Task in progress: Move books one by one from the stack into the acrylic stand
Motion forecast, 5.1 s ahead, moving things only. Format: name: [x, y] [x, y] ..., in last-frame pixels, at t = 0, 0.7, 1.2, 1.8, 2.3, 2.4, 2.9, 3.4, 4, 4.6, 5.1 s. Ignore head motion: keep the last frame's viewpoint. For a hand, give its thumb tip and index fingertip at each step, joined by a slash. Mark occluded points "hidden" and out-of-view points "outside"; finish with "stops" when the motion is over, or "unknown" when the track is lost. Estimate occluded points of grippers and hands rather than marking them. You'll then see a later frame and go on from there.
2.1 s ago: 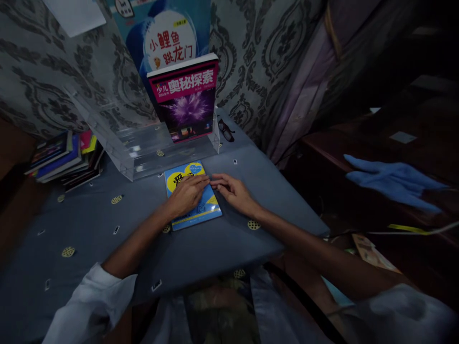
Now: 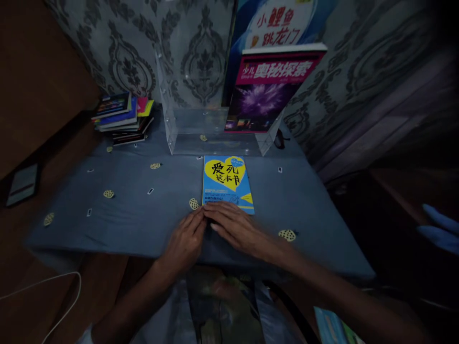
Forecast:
blue book with yellow heart cover: [227, 183] [227, 183] [227, 183] [227, 183] [219, 186] [219, 186] [222, 187] [220, 187] [219, 181] [222, 180] [217, 180]
left hand: [199, 229]/[213, 214] [196, 226]/[211, 215] [198, 223]/[213, 214] [218, 197]/[219, 186] [241, 196]/[236, 181] [244, 196]/[240, 182] [248, 189]/[238, 189] [247, 196]/[239, 189] [224, 211]/[233, 199] [229, 204]/[233, 195] [202, 166]/[197, 159]
right hand: [213, 225]/[198, 213] [204, 174]/[197, 173] [223, 162]/[217, 156] [242, 168]/[238, 157] [263, 159]/[256, 167] [263, 159]/[258, 168] [271, 156]/[264, 165] [263, 160]/[255, 167] [245, 159]/[235, 157] [236, 182]/[229, 173] [229, 191]/[227, 176]

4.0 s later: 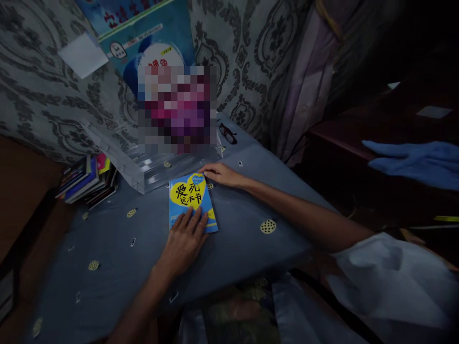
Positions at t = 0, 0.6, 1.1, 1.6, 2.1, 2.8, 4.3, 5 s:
blue book with yellow heart cover: [191, 204] [192, 202] [189, 203] [193, 198] [196, 188] [184, 113] [185, 119] [187, 119]
left hand: [205, 232]/[208, 215] [203, 225]/[205, 213] [169, 198]/[165, 191] [178, 191]/[175, 183] [183, 194]/[179, 179] [164, 138]/[158, 122] [170, 132]/[167, 128] [167, 137]/[167, 128]
right hand: [205, 173]/[197, 174] [204, 199]/[196, 192] [202, 209]/[196, 195] [200, 188]/[200, 178] unknown

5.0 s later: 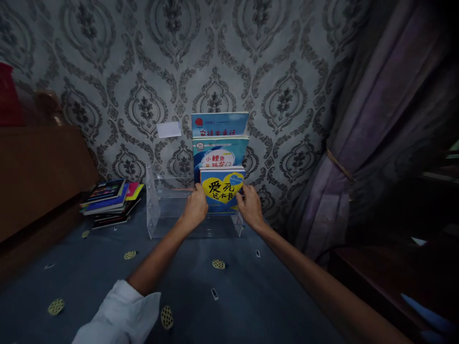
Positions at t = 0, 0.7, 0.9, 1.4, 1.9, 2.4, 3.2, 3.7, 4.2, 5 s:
dark blue book with Earth cover: [105, 191] [105, 191] [105, 191] [105, 191] [105, 191] [105, 191] [105, 191] [106, 188] [106, 188] [112, 264]
left hand: [200, 198]/[203, 191] [200, 202]/[201, 183] [201, 202]/[201, 182] [200, 197]/[202, 187] [201, 197]/[202, 185] [199, 201]/[201, 186] [148, 222]/[156, 215] [107, 199]/[111, 188] [105, 200]/[114, 193] [115, 294]/[128, 270]
right hand: [237, 193]/[234, 190] [235, 191]/[234, 181] [234, 191]/[234, 183] [236, 194]/[235, 185] [236, 198]/[234, 187] [237, 199]/[234, 187] [200, 260]/[195, 266] [182, 275]/[179, 282] [183, 275]/[177, 284] [182, 281]/[176, 285]

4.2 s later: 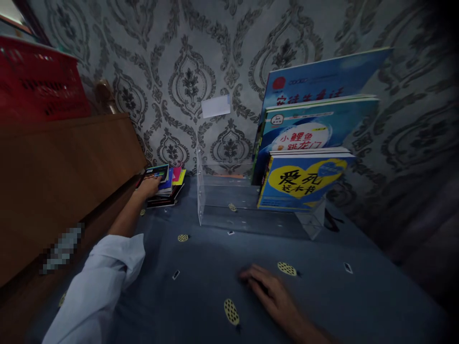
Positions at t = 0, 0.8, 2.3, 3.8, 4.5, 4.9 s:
dark blue book with Earth cover: [156, 174] [170, 250] [273, 297] [268, 296] stops
left hand: [156, 185]/[162, 178] [176, 275]/[184, 255] [244, 256]/[246, 240] [252, 266]/[251, 247] [292, 306]/[298, 285] outside
right hand: [247, 277]/[238, 283] [246, 283]/[237, 284] [261, 276]/[248, 274] [287, 252]/[272, 238] [285, 257]/[269, 243] [282, 259]/[269, 245]

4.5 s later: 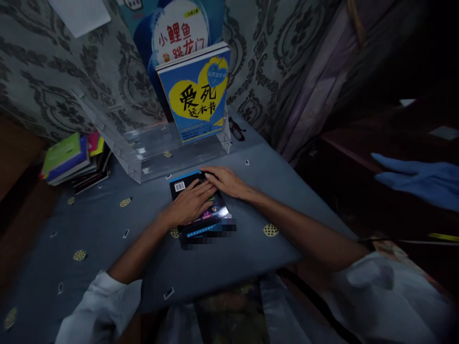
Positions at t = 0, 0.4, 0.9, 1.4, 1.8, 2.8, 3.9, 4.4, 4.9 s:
dark blue book with Earth cover: [201, 206] [201, 206] [201, 206] [201, 206] [201, 206] [192, 213] [194, 203] [191, 196] [193, 197]
left hand: [213, 203]/[218, 188] [224, 232]/[236, 217] [202, 213]/[212, 200] [176, 220]/[185, 204] [191, 271]/[194, 233] [148, 227]/[156, 214] [173, 201]/[174, 191] [172, 194]/[172, 186] [173, 188]/[176, 178]
right hand: [206, 174]/[195, 170] [205, 176]/[197, 171] [205, 183]/[197, 176] [204, 184]/[196, 177] [205, 188]/[195, 182] [224, 221]/[211, 212] [217, 228]/[208, 203] [214, 219]/[207, 201] [204, 200]/[200, 186]

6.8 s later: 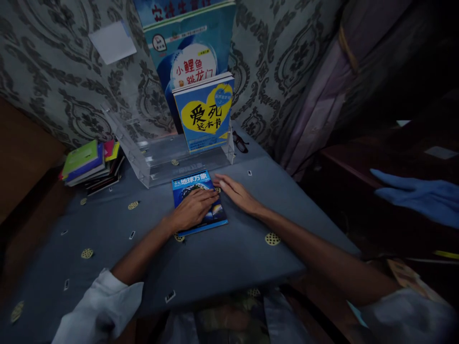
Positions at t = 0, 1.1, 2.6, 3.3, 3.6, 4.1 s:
left hand: [212, 205]/[222, 200] [172, 190]/[179, 183] [202, 228]/[211, 214] [188, 216]/[186, 196] [191, 209]/[187, 191] [183, 194]/[177, 184]
right hand: [219, 182]/[211, 175] [213, 203]/[206, 192] [210, 211]/[200, 202] [197, 221]/[191, 199] [197, 204]/[193, 186] [201, 189]/[200, 177]

